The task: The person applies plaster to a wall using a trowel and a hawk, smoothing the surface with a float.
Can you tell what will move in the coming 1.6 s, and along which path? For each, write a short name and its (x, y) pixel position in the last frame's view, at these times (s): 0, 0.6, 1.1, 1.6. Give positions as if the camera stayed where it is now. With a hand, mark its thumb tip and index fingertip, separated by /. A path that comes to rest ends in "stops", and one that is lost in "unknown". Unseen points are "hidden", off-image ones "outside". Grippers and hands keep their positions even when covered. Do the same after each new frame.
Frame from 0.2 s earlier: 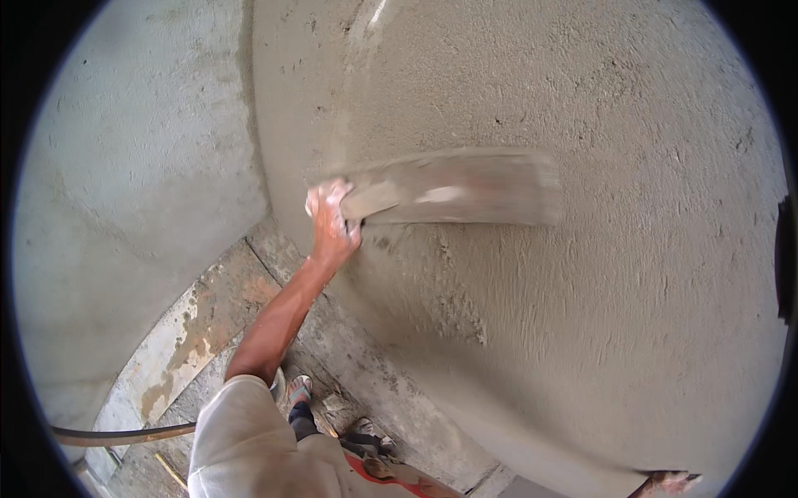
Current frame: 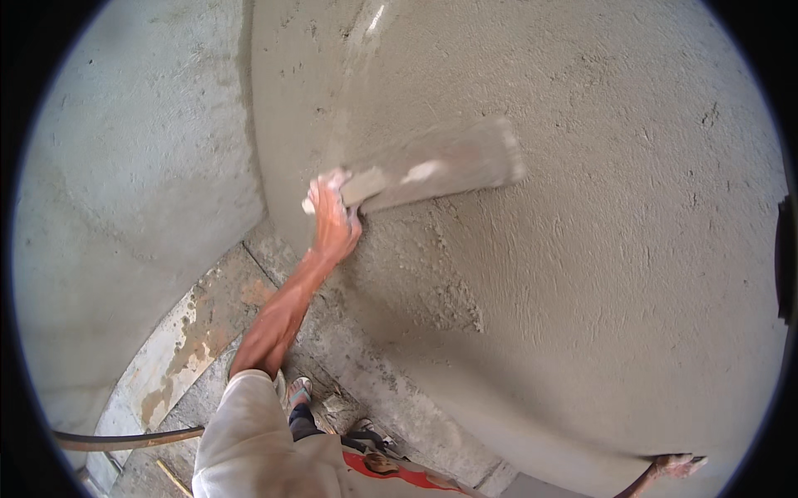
long rectangular plastering float: (420, 171) (385, 201) (762, 306) (599, 365)
left hand: (352, 200)/(349, 170) (342, 223)/(331, 203) (653, 360)/(659, 327) (566, 413)/(543, 404)
right hand: (693, 453)/(705, 454) (685, 456)/(699, 462) (688, 485)/(702, 483) (673, 495)/outside

